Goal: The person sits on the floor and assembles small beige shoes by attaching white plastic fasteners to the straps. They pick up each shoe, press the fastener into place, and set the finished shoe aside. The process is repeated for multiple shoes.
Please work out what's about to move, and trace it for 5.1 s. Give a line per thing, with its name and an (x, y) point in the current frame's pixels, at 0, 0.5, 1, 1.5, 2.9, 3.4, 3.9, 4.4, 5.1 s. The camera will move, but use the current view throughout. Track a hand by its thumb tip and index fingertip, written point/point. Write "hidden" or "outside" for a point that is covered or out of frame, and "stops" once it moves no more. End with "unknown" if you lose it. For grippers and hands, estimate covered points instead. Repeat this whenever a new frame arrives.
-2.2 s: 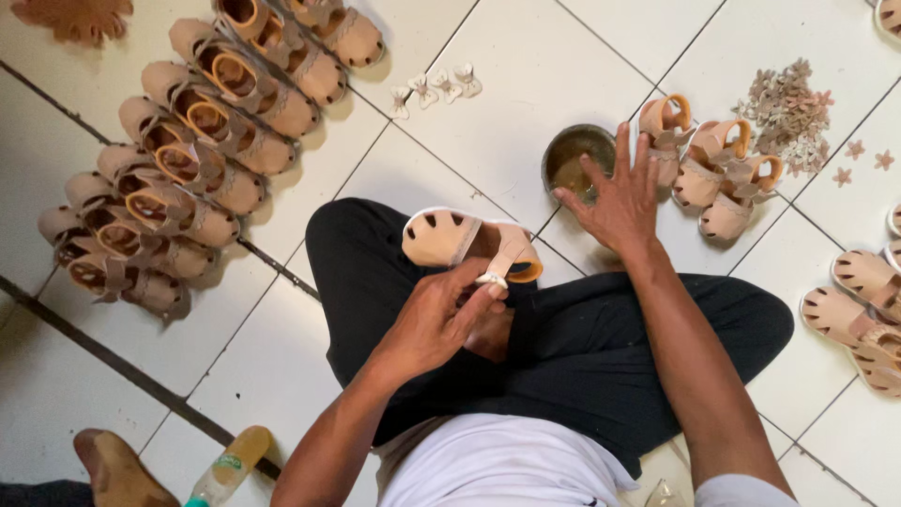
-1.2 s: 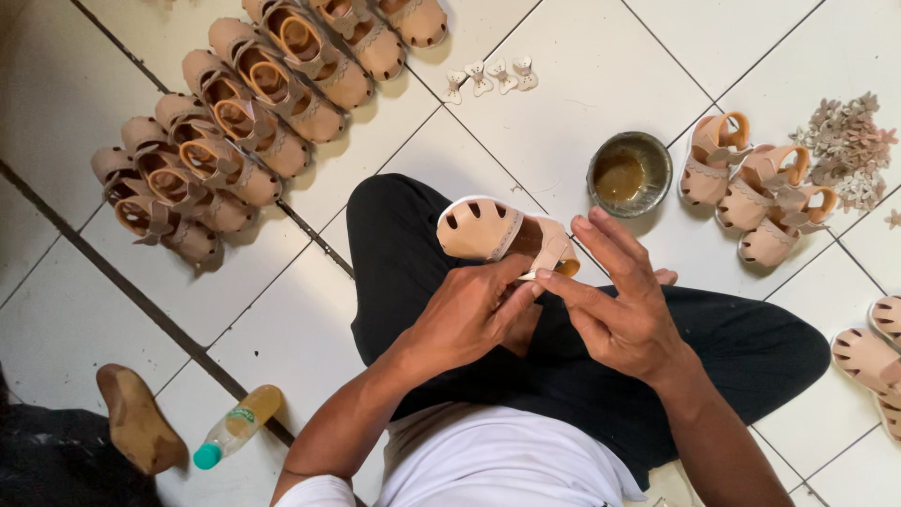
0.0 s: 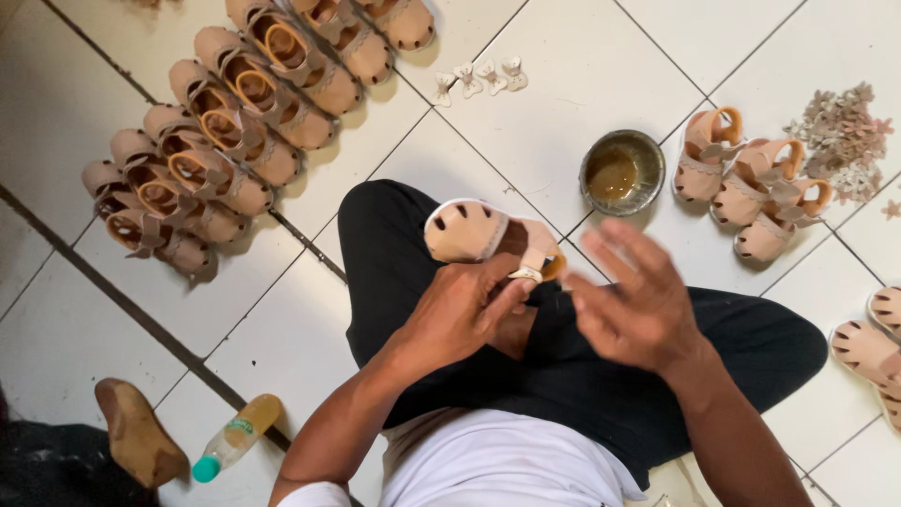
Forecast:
small beige sandal: (489, 237) (485, 222) (493, 230) (498, 235) (550, 225) (532, 250) (531, 250) (601, 91) (616, 63)
metal bowl of glue: (622, 173) (622, 173) (622, 173) (622, 173) (622, 173) (622, 173) (622, 173) (622, 173) (592, 173)
left hand: (526, 284)/(520, 284) (524, 271)/(519, 255) (534, 282)/(526, 280) (538, 283)/(531, 280) (534, 270)/(559, 257) (491, 200)/(557, 201) (492, 206)/(534, 195) (500, 191)/(525, 182) (592, 231)/(544, 129)
right hand: (586, 287)/(566, 267) (596, 212)/(616, 205) (566, 278)/(537, 266) (571, 291)/(541, 279) (558, 262)/(585, 208) (577, 268)/(647, 213) (562, 269)/(627, 218) (585, 129)/(672, 84) (609, 184)/(600, 169)

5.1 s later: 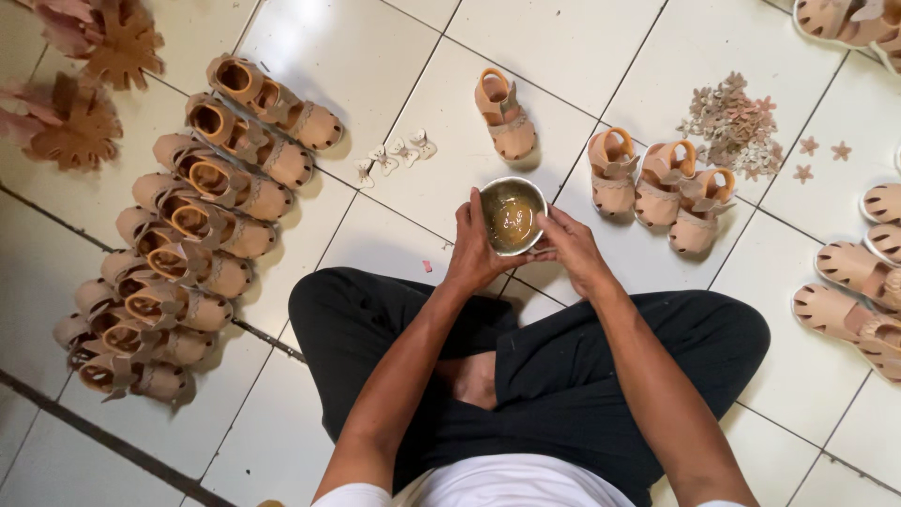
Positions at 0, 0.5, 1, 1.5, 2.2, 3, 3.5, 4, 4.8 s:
small beige sandal: (701, 211) (701, 211) (701, 211) (701, 211) (648, 257) (495, 302) (496, 318) (495, 317) (435, 241)
metal bowl of glue: (511, 215) (484, 225) (363, 240) (228, 401) (236, 411) stops
left hand: (537, 261)/(467, 182) (506, 260)/(440, 195) (405, 268)/(311, 226) (257, 364)/(187, 369) (311, 341)/(312, 326) (436, 264)/(519, 260) (449, 268)/(511, 264) (458, 273)/(503, 269) (429, 226)/(410, 206)
right hand: (538, 216)/(531, 201) (531, 229)/(511, 217) (518, 278)/(509, 250) (717, 203)/(762, 158) (663, 258)/(688, 177) (539, 350)/(566, 279) (532, 356)/(518, 312) (517, 356)/(509, 330) (658, 191)/(658, 180)

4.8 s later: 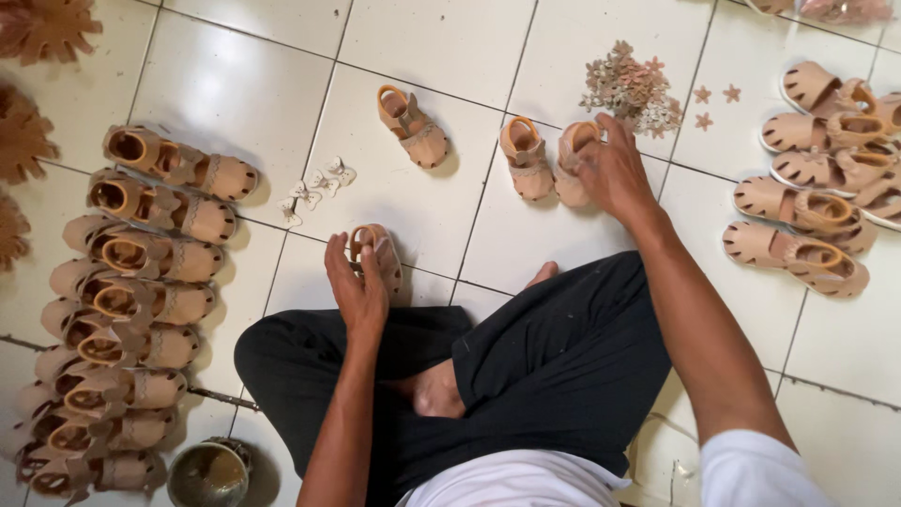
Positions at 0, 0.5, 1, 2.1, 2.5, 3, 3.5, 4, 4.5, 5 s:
small beige sandal: (577, 163) (451, 285) (450, 303) (437, 303) (434, 313) (453, 339) (440, 294) (446, 278) (462, 229) (454, 239)
left hand: (367, 248)/(346, 233) (406, 254)/(460, 242) (399, 273)/(464, 260) (397, 298)/(408, 256) (393, 286)/(436, 266) (421, 281)/(470, 274) (396, 266)/(465, 257) (417, 261)/(454, 246) (394, 274)/(347, 249) (396, 266)/(367, 242)
right hand: (577, 167)/(575, 156) (485, 306)/(469, 273) (487, 319)/(488, 273) (454, 310)/(476, 239) (462, 338)/(445, 288) (451, 342)/(442, 332) (498, 261)/(488, 235) (460, 321)/(492, 232) (472, 236)/(478, 196) (400, 262)/(400, 245)

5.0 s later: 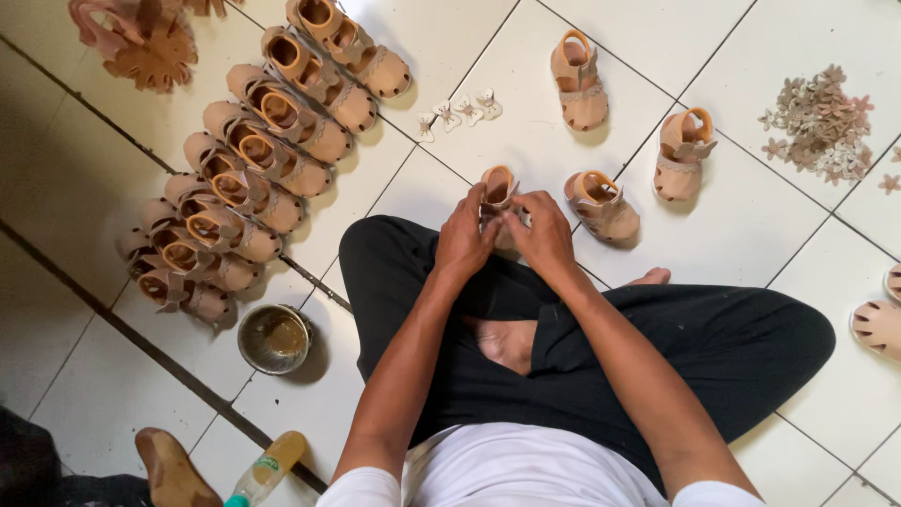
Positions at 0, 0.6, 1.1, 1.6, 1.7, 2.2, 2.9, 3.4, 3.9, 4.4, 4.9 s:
small beige sandal: (497, 204) (506, 208) (497, 216) (514, 239) (509, 240) (501, 263) (486, 323) (485, 331) (495, 307) (511, 85) outside
small beige sandal: (602, 206) (602, 206) (602, 206) (602, 206) (602, 206) (596, 208) (576, 284) (551, 310) (564, 289) (562, 127) (387, 23)
left hand: (500, 217)/(480, 184) (504, 219)/(489, 192) (470, 184)/(489, 188) (473, 194)/(515, 193) (468, 194)/(527, 205) (479, 210)/(536, 228) (511, 261)/(546, 266) (522, 275)/(548, 296) (535, 230)/(565, 268) (489, 140)/(489, 139) (508, 166)/(508, 164)
right hand: (507, 213)/(513, 197) (519, 211)/(532, 196) (510, 227)/(510, 216) (531, 240)/(529, 217) (572, 227)/(584, 186) (581, 242)/(604, 196) (618, 290)/(582, 238) (583, 334)/(554, 261) (568, 321)/(554, 298) (554, 143)/(563, 100) (387, 38)/outside

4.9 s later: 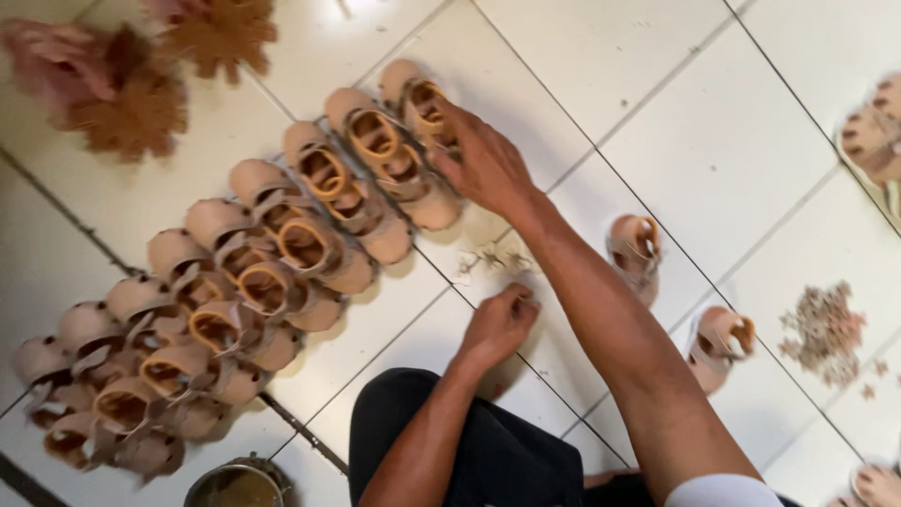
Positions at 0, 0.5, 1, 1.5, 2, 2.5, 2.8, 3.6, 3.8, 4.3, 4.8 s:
small beige sandal: (635, 256) (635, 256) (635, 256) (635, 256) (631, 252) (576, 395) outside outside outside outside (568, 445)
left hand: (534, 307)/(529, 296) (515, 299)/(508, 284) (509, 334)/(495, 310) (509, 337)/(498, 316) (520, 338)/(508, 320) (547, 372)/(550, 333) (576, 492)/(631, 476) outside outside (559, 457)/(641, 479) (543, 413)/(605, 414)
right hand: (437, 157)/(446, 106) (646, 395)/(646, 413) (653, 375)/(645, 373) (694, 372)/(721, 359) (603, 277)/(681, 241) (586, 451)/(602, 388) outside outside outside outside (687, 372)/(749, 352)

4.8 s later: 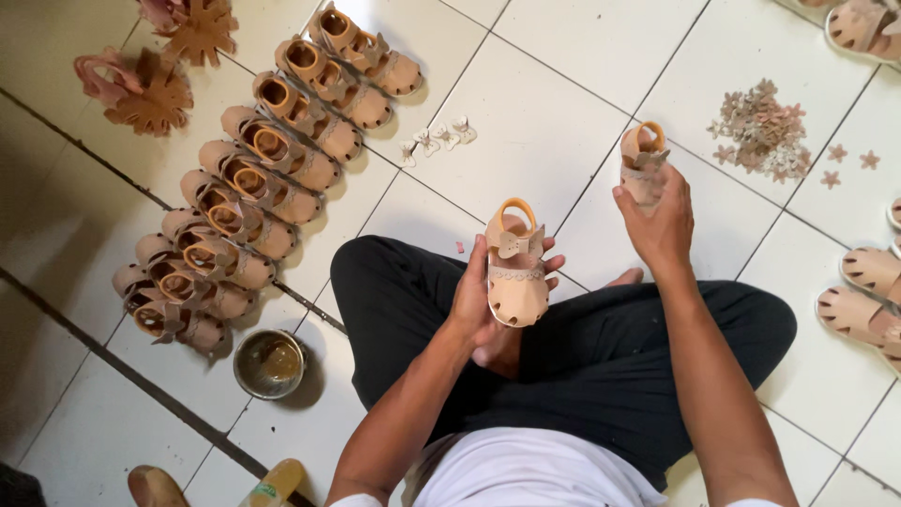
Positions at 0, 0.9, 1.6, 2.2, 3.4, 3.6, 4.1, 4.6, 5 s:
small beige sandal: (515, 263) (500, 212) (504, 223) (523, 174) (380, 14) stops
small beige sandal: (643, 165) (605, 185) (543, 223) (562, 198) (432, 41) stops
small white bow: (463, 131) (463, 131) (463, 131) (463, 131) (463, 131) (463, 131) (462, 136) (445, 139) (428, 145)
small white bow: (445, 137) (445, 137) (445, 137) (445, 137) (445, 137) (445, 137) (445, 137) (445, 143) (428, 148)
left hand: (479, 232)/(538, 228) (504, 238)/(482, 206) (492, 240)/(498, 192) (476, 240)/(475, 163) (499, 238)/(492, 190) (436, 176)/(419, 166) (421, 158)/(406, 148) (421, 155)/(420, 157) (418, 154)/(414, 153)
right hand: (611, 184)/(662, 151) (600, 213)/(620, 163) (572, 244)/(550, 196) (560, 222)/(566, 193) (449, 142)/(467, 107) (468, 142)/(473, 125) (462, 148)/(469, 130) (450, 157)/(460, 135) (438, 162)/(442, 149)

